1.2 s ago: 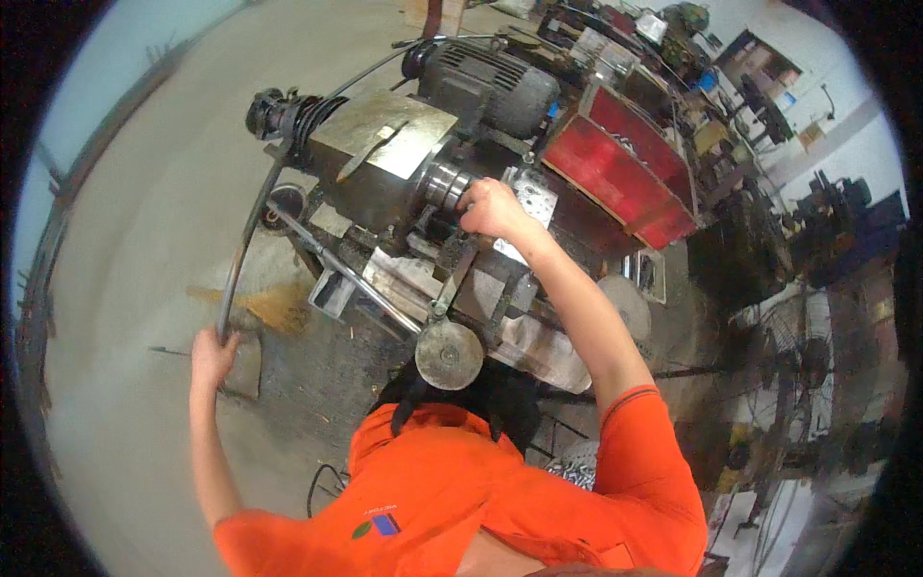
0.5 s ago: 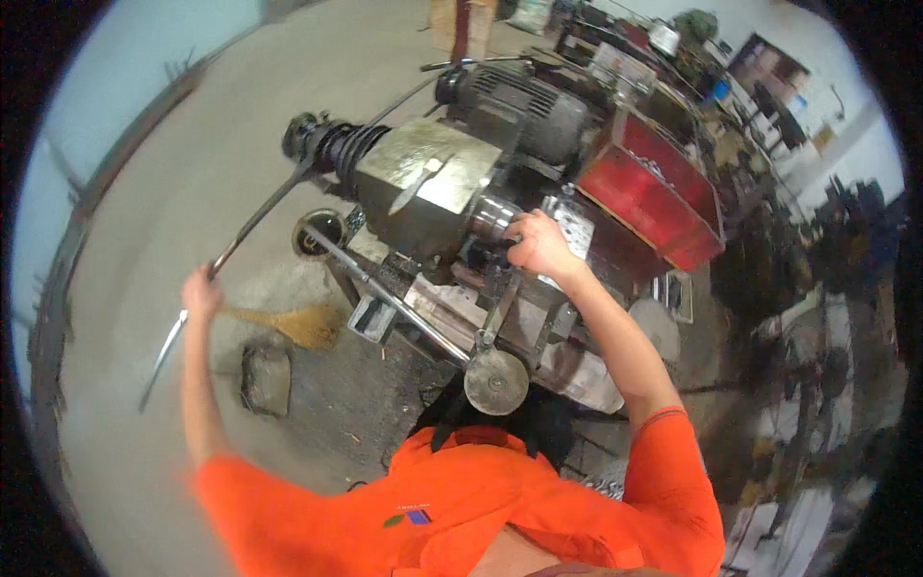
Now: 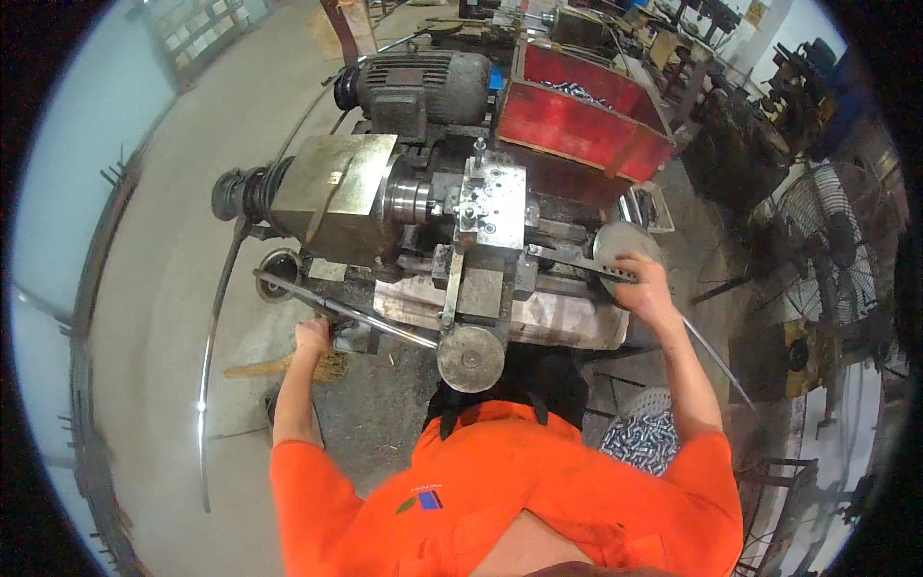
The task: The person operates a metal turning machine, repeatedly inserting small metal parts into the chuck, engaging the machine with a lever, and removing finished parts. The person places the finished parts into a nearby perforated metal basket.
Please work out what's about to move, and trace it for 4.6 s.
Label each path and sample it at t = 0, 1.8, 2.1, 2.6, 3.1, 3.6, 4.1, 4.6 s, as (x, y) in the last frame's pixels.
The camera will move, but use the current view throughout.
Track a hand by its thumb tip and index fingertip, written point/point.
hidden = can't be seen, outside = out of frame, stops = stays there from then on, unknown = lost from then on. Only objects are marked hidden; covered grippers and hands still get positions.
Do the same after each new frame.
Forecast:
long curved steel clamping lever: (211, 339) (211, 339) (211, 339) (211, 339) (211, 339) (205, 344) (254, 327) (253, 313)
small cylindrical metal part: (436, 208) (436, 208) (436, 208) (436, 208) (436, 208) (428, 208) (430, 207) (567, 60)
left hand: (328, 337)/(324, 331) (310, 278)/(315, 288) (310, 316)/(306, 323) (351, 342)/(334, 342) (294, 333)/(290, 322) (210, 357)/(201, 369) (269, 370)/(252, 377) (274, 364)/(253, 360)
right hand: (619, 289)/(614, 265) (705, 372)/(718, 356) (675, 364)/(700, 343) (632, 378)/(638, 360) (530, 238)/(520, 208) (433, 225)/(441, 215) (436, 220)/(440, 215) (532, 170)/(521, 131)

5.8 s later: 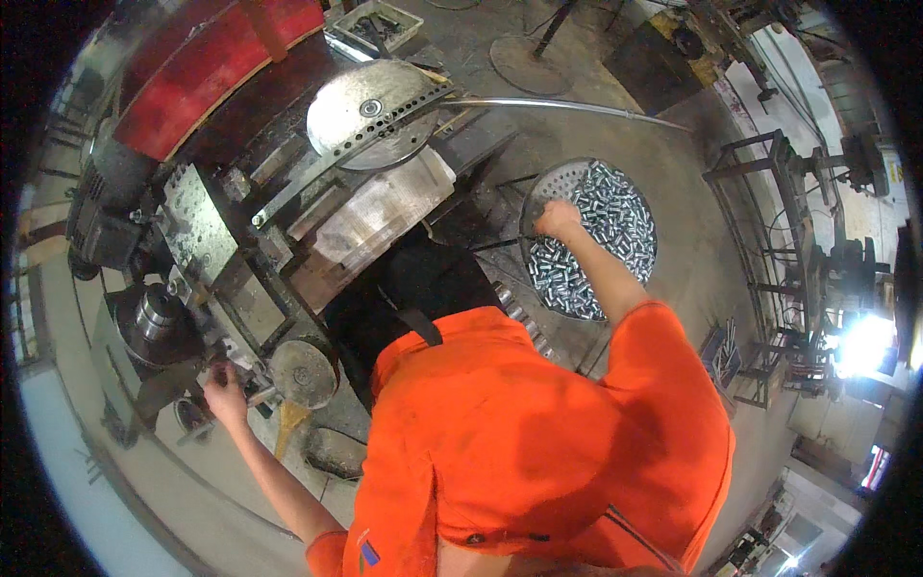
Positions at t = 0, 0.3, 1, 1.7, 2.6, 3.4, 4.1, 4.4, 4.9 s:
long curved steel clamping lever: (195, 483) (195, 483) (195, 483) (195, 483) (234, 500) (219, 513) stops
steel feed lever with large disc: (577, 107) (577, 107) (577, 107) (577, 107) hidden hidden (561, 113) (573, 107) (496, 204)
steel tool-holder block: (196, 224) (196, 224) (196, 224) (196, 224) (196, 224) (196, 224) (196, 224) (218, 208) (210, 219)
small cylindrical metal part: hidden (544, 212) (277, 314) (250, 334) (186, 268) (180, 270) (178, 278) stops
left hand: (228, 364)/(227, 366) (226, 363)/(227, 361) (258, 320)/(286, 323) (233, 335)/(264, 342) (268, 514)/(264, 511) (237, 524)/(234, 525) (266, 408)/(258, 404) (203, 430)/(212, 427) (202, 412)/(202, 409)
right hand: (542, 222)/(548, 213) (542, 214)/(543, 207) (328, 345)/(282, 343) (287, 366)/(262, 370) (198, 275)/(189, 270) (184, 283)/(185, 273) (486, 111)/(465, 74) (583, 123)/(584, 103) (530, 260)/(530, 249)

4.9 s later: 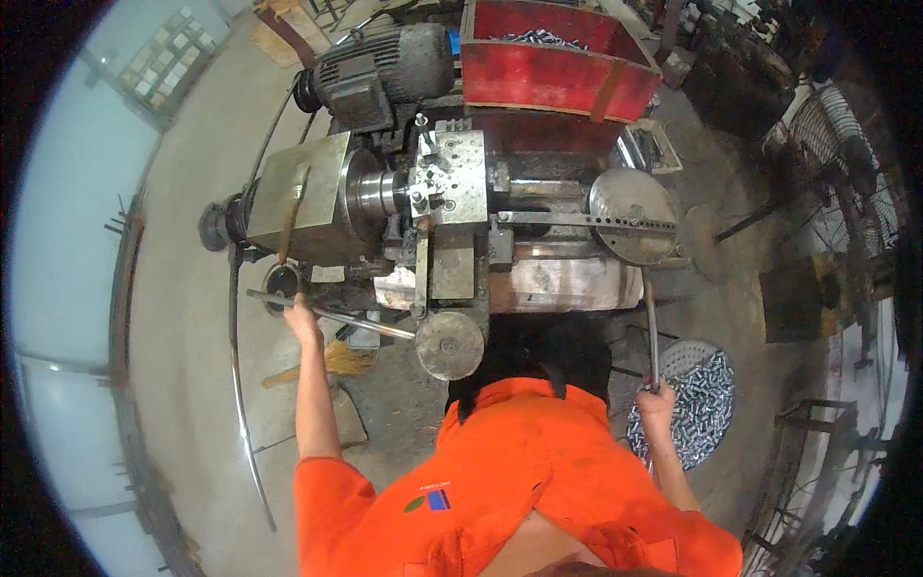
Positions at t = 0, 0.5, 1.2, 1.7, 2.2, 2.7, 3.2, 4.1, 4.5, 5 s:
long curved steel clamping lever: (235, 372) (235, 372) (235, 372) (235, 372) (235, 372) (266, 350) (250, 322) (268, 338) stops
steel feed lever with large disc: (653, 339) (670, 334) (739, 309) stops
small cylindrical metal part: (404, 192) (404, 192) (404, 192) (404, 192) (412, 193) (404, 187) (453, 148) hidden hidden hidden
left hand: (297, 291)/(297, 289) (294, 295)/(297, 298) (353, 328)/(338, 328) (364, 332)/(348, 334) (263, 340)/(258, 330) (283, 380)/(280, 396) (283, 362)/(266, 361) (354, 287)/(349, 290) stops
right hand: (642, 395)/(645, 388) (668, 382)/(677, 369) (662, 356)/(682, 328) (644, 335)/(647, 315) (424, 205)/(414, 188) (407, 208)/(413, 198) (469, 200)/(439, 161) (654, 390)/(662, 388) (651, 386)/(661, 384) (658, 379)/(664, 370)

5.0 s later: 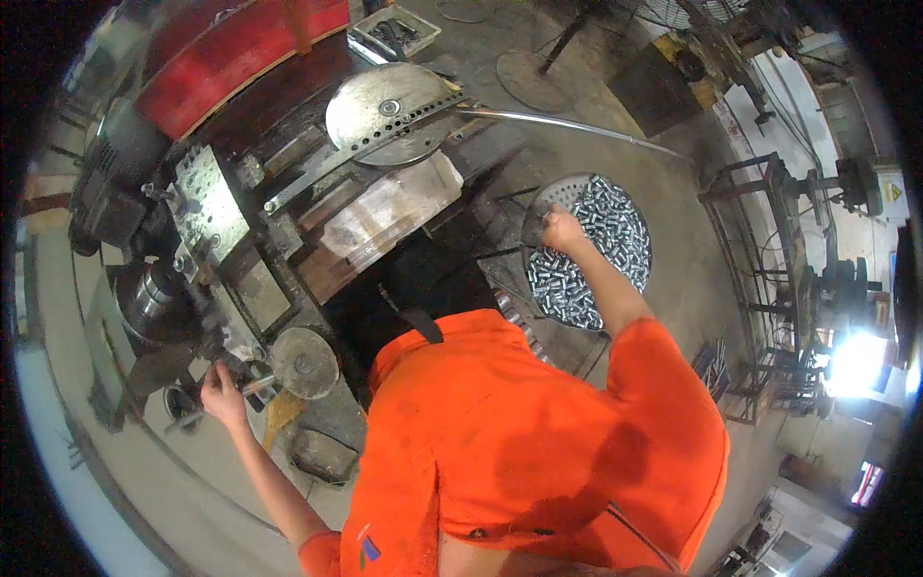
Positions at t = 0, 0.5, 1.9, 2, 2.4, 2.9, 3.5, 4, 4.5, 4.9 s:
long curved steel clamping lever: (195, 473) (195, 473) (195, 473) (215, 513) (210, 497) (182, 519) (201, 511) stops
steel feed lever with large disc: (584, 128) (584, 128) (584, 128) (584, 128) (584, 128) (584, 128) (591, 133) (543, 179) (501, 208) (569, 133)
steel tool-holder block: (209, 206) (209, 206) (209, 206) (209, 206) (209, 206) (209, 206) (209, 206) (190, 225) stops
small cylindrical metal part: (548, 219) (531, 208) (197, 238) (196, 242) (200, 236) (192, 234) (184, 256) stops
left hand: (219, 362)/(219, 364) (218, 364)/(222, 364) (234, 514)/(221, 507) (254, 513)/(249, 508) (260, 500)/(256, 507) (194, 488)/(182, 490) (252, 397)/(241, 396) (191, 403)/(202, 401) (193, 401)/(197, 397) (194, 394)/(202, 394)
right hand: (545, 235)/(546, 223) (537, 229)/(526, 214) (200, 259)/(197, 254) (200, 262)/(194, 258) (199, 265)/(197, 255) (201, 263)/(182, 259) (513, 121)/(502, 93) (569, 219)/(576, 203) (531, 265)/(525, 255) (585, 145)/(589, 122)

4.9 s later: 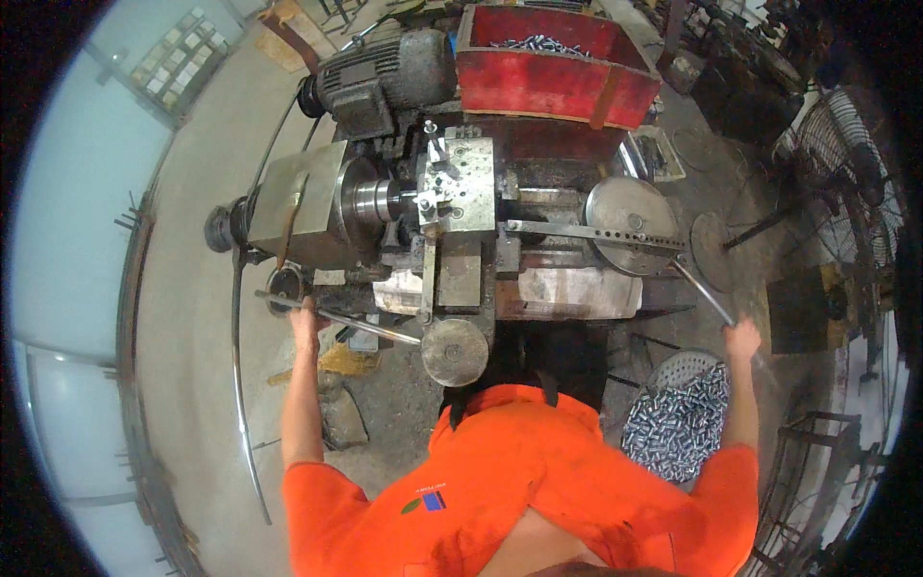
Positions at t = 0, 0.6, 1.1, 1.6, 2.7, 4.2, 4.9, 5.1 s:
small cylindrical metal part: hidden hidden hidden hidden hidden (650, 323) (461, 294) (443, 293)
left hand: (308, 292)/(313, 298) (365, 332)/(352, 338) (365, 342)/(353, 342) (225, 355)/(221, 349) (302, 345)/(289, 336) (384, 278)/(382, 272) (463, 299)/(461, 313) (434, 292)/(439, 315)
right hand: (729, 331)/(742, 314) (633, 367)/(639, 346) (630, 324)/(630, 304) (407, 215)/(407, 202) (502, 224)/(484, 193) (651, 361)/(645, 337) (485, 335)/(459, 311) (469, 334)/(443, 315)

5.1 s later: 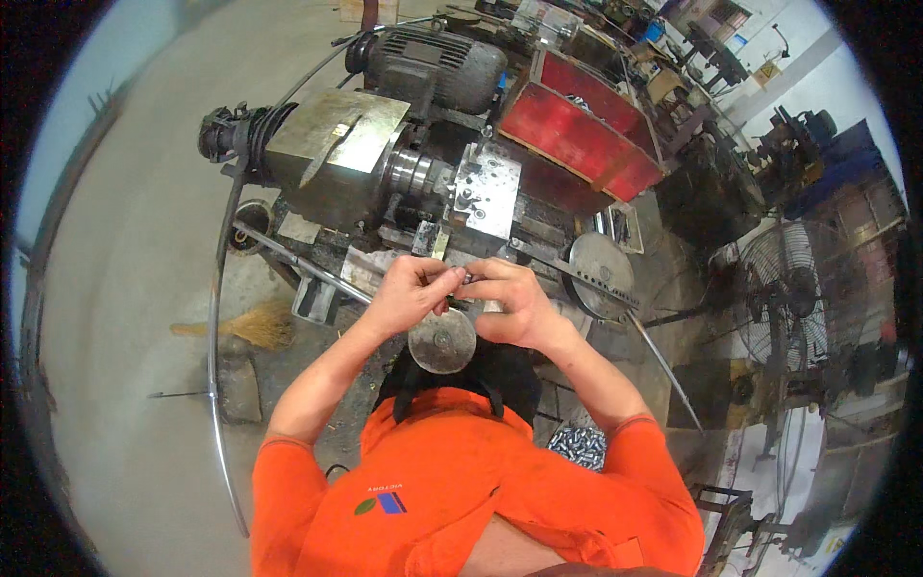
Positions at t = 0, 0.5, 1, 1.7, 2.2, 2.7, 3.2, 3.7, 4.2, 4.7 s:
long curved steel clamping lever: (212, 329) (212, 329) (211, 321) (165, 276) (175, 293) stops
steel cross-slide lever with round disc: (314, 268) (314, 268) (314, 268) (314, 268) (314, 268) (314, 268) (299, 281) (295, 273) (299, 277) (288, 284)
steel feed lever with large disc: (668, 369) (668, 369) (668, 369) (668, 369) (668, 369) (664, 366) (609, 385) (594, 382) (665, 362) (670, 364)
steel tool-holder block: (487, 192) (487, 192) (487, 192) (487, 192) (487, 192) (460, 197) (451, 193) (447, 189) (452, 195) (453, 199)
small cylindrical metal part: (466, 277) (446, 244) (432, 184) (440, 184) (428, 183) stops
left hand: (461, 273)/(451, 297) (422, 273)/(417, 261) (210, 369)/(197, 350) (146, 321)/(144, 319) (317, 311)/(304, 296) (269, 288)/(261, 280) (265, 238)/(265, 242) (266, 233)/(265, 236) (272, 235)/(276, 242) (313, 301)/(292, 303)
right hand: (483, 321)/(465, 296) (467, 281)/(453, 264) (439, 201)/(435, 197) (441, 201)/(439, 196) (514, 240)/(508, 215) (645, 365)/(654, 348) (598, 420)/(605, 419) (574, 424)/(575, 418) (658, 365)/(673, 352) (637, 363)/(665, 346)

